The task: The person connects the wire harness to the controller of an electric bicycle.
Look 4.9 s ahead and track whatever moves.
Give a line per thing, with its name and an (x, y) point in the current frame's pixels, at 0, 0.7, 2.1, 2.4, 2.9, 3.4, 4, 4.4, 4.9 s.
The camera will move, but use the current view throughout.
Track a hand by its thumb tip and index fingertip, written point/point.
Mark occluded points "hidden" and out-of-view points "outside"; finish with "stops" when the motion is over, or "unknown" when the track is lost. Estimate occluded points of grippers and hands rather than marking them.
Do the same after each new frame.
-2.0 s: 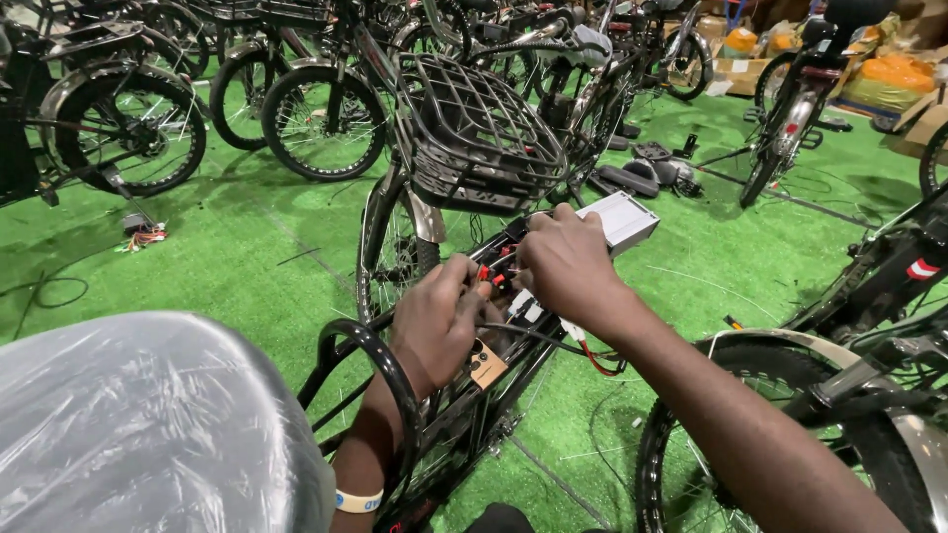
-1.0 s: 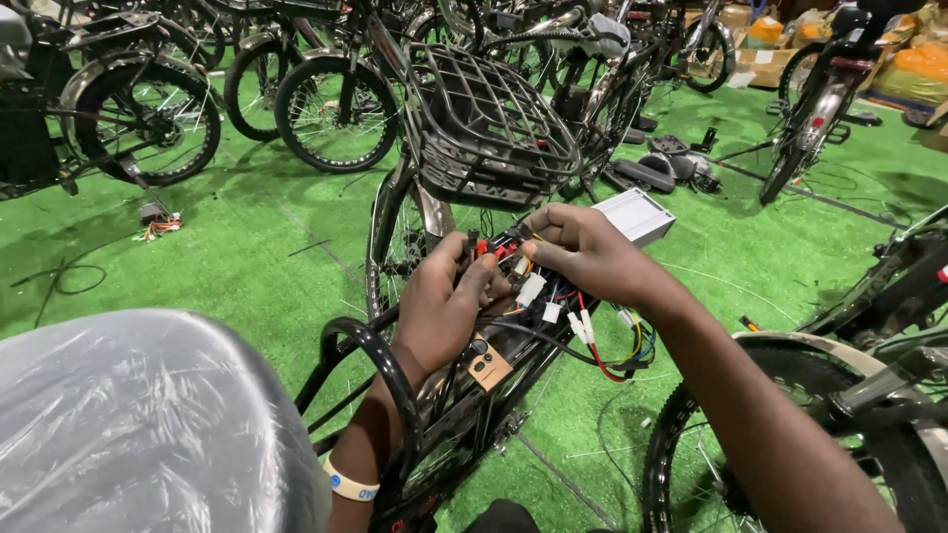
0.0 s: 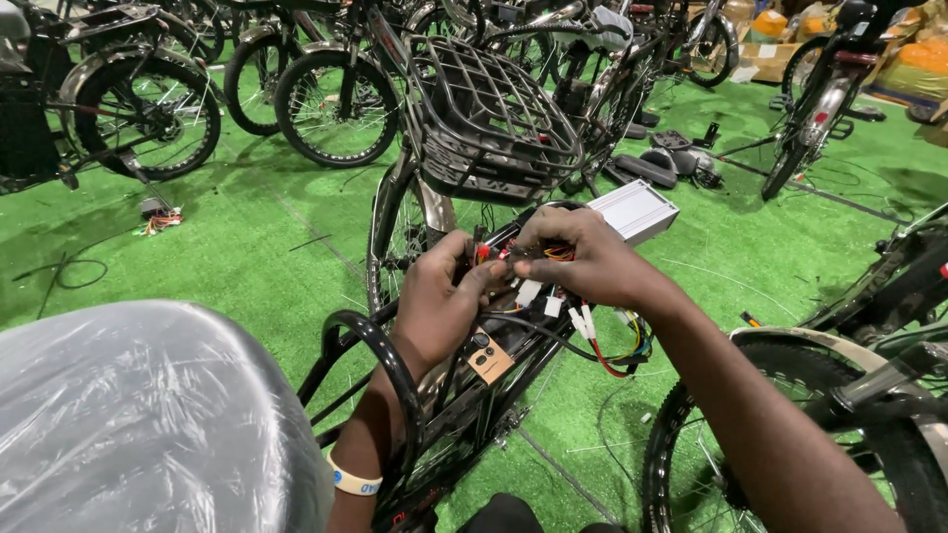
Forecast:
left hand: (496, 267)/(492, 265) (485, 266)/(497, 265) (497, 276)/(504, 276) (500, 282)/(506, 284) (498, 279)/(507, 279) (500, 281)/(504, 283) (496, 272)/(496, 255) (499, 280)/(469, 239) (510, 288)/(512, 262)
right hand: (518, 273)/(516, 263) (527, 257)/(520, 242) (534, 273)/(527, 260) (533, 273)/(528, 263) (534, 268)/(527, 259) (530, 277)/(525, 267) (543, 248)/(532, 234) (543, 253)/(531, 242) (537, 257)/(527, 248)

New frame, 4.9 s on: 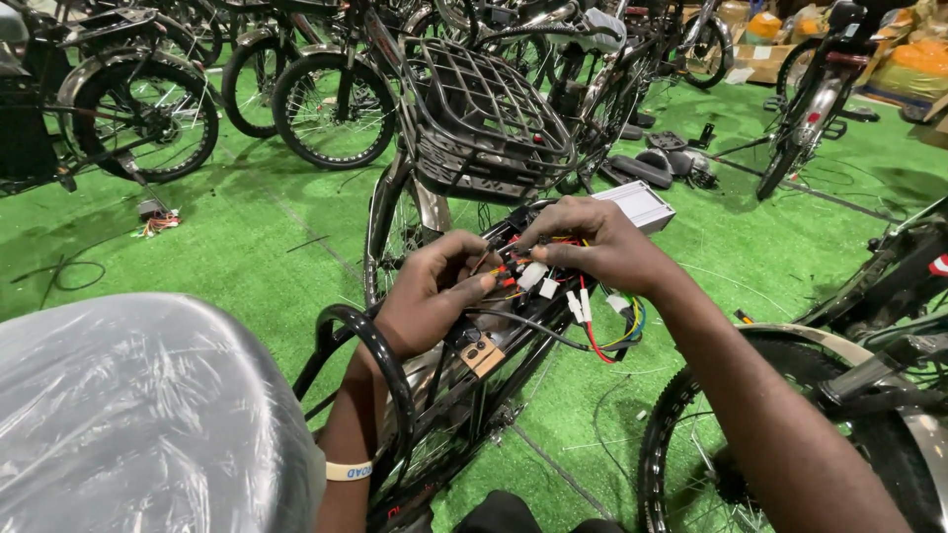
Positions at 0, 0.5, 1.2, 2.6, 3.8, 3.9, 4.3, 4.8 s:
left hand: (503, 287)/(505, 260) (488, 266)/(497, 254) (477, 254)/(482, 246) (481, 264)/(487, 252) (503, 279)/(511, 268) (503, 283)/(512, 273) (502, 280)/(507, 269) (499, 274)/(496, 258)
right hand: (530, 255)/(521, 247) (531, 254)/(521, 241) (535, 263)/(524, 245) (528, 256)/(519, 245) (532, 276)/(528, 259) (530, 276)/(526, 261) (527, 279)/(524, 265) (522, 278)/(520, 261)

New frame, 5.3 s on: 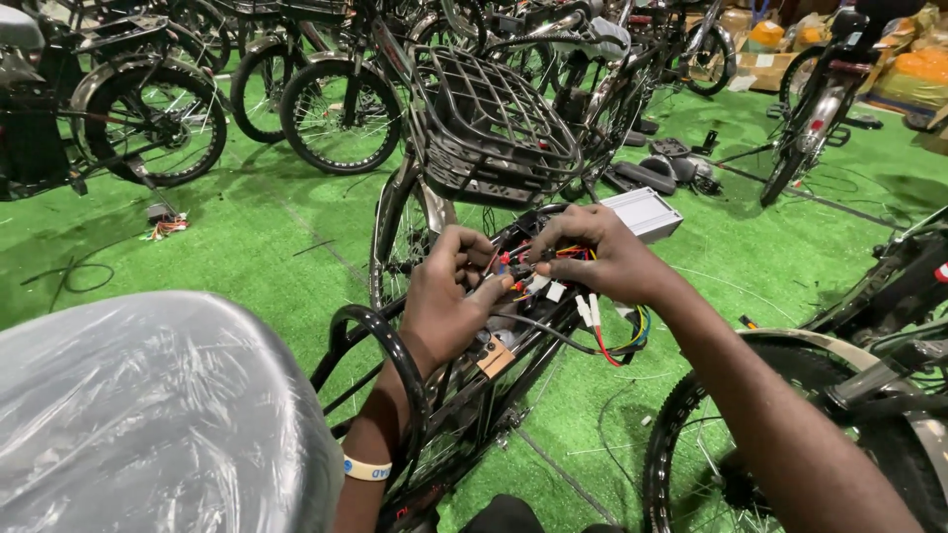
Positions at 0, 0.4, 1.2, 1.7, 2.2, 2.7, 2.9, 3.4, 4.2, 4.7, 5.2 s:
left hand: (505, 279)/(491, 250) (492, 281)/(480, 248) (492, 285)/(479, 257) (494, 283)/(483, 255) (493, 283)/(485, 258) (494, 283)/(484, 259) (493, 284)/(483, 259) (492, 284)/(483, 260) (491, 295)/(486, 262) (490, 278)/(481, 252) (485, 267)/(476, 248)
right hand: (538, 271)/(532, 257) (538, 272)/(534, 259) (538, 273)/(533, 261) (537, 271)/(531, 263) (545, 274)/(535, 252) (553, 281)/(554, 250) stops

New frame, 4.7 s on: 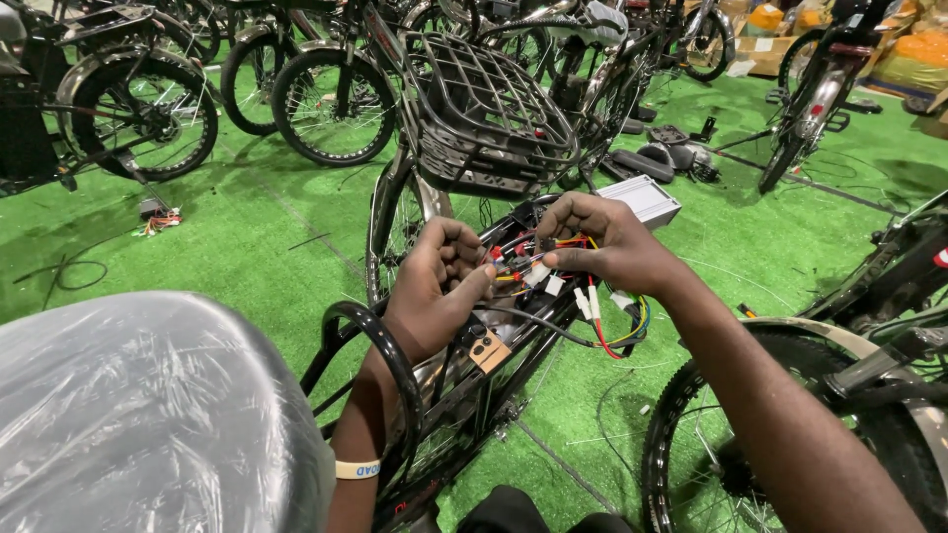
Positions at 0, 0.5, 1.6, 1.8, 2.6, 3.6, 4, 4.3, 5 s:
left hand: (483, 270)/(473, 244) (478, 259)/(468, 239) (478, 260)/(473, 241) (480, 259)/(479, 242) (502, 266)/(506, 255) (494, 262)/(504, 254) (496, 265)/(503, 256) (496, 263)/(504, 256) (500, 269)/(504, 267)
right hand: (544, 263)/(541, 234) (547, 265)/(544, 238) (557, 250)/(543, 216) (555, 244)/(541, 223) (534, 259)/(521, 246) (543, 247)/(533, 237) (545, 237)/(536, 241) (544, 232)/(535, 243) (533, 254)/(540, 264)

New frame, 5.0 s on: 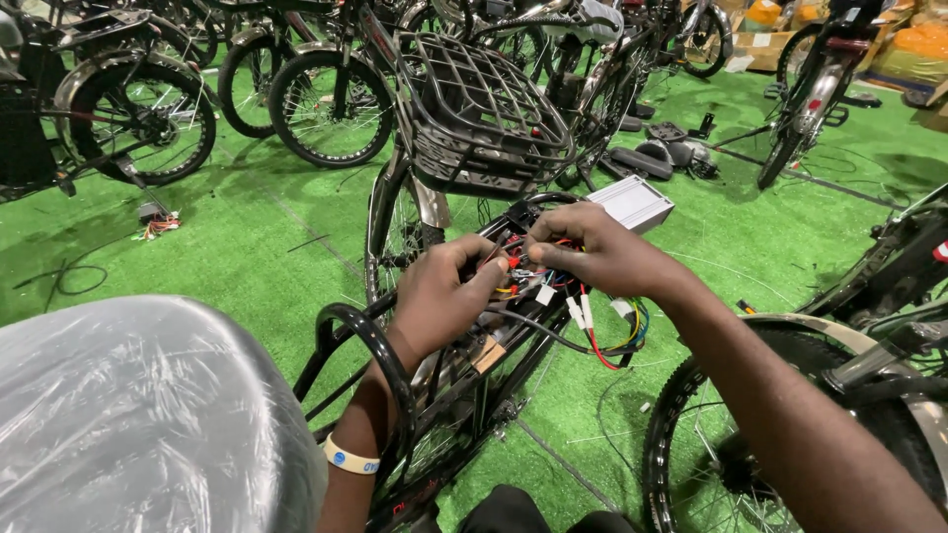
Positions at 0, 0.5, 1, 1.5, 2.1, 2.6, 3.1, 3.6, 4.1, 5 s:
right hand: (530, 251)/(537, 261) (532, 253)/(533, 262) (534, 252)/(529, 263) (535, 258)/(532, 266) (535, 256)/(528, 260) (534, 257)/(529, 261) (536, 257)/(522, 236) (536, 276)/(530, 262) (536, 282)/(532, 269) (533, 271)/(530, 259)

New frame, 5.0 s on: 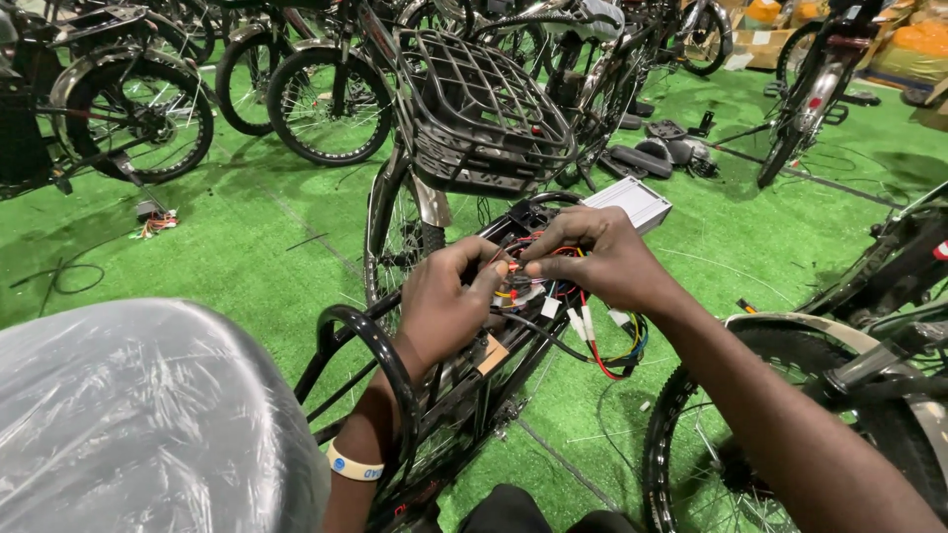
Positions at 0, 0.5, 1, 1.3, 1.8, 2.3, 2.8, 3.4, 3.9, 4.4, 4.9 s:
multicolored wire harness with connectors: (548, 290) (549, 293) (553, 292) (559, 283) (560, 284) (560, 287) (562, 287) (562, 281) (560, 281) (557, 285) (561, 270)
silver controller box: (627, 209) (627, 209) (627, 209) (627, 209) (627, 209) (627, 209) (627, 209) (637, 220) (640, 225) (642, 224) (642, 232)
left hand: (499, 273)/(511, 271) (501, 275)/(502, 277) (486, 271)/(503, 263) (495, 280)/(495, 263) (502, 295)/(506, 275) (505, 294)/(508, 281) (511, 273)/(507, 253) (499, 267)/(491, 251) (503, 272)/(492, 259) (511, 281)/(496, 262) (463, 258)/(470, 231)
right hand: (533, 272)/(530, 261) (532, 280)/(534, 268) (534, 277)/(525, 253) (552, 261)/(542, 243) (548, 254)/(544, 252) (545, 253)/(545, 264) (557, 253)/(537, 239) (571, 253)/(562, 240) (555, 263)/(549, 249) (544, 235)/(537, 231) (576, 220)/(568, 180)

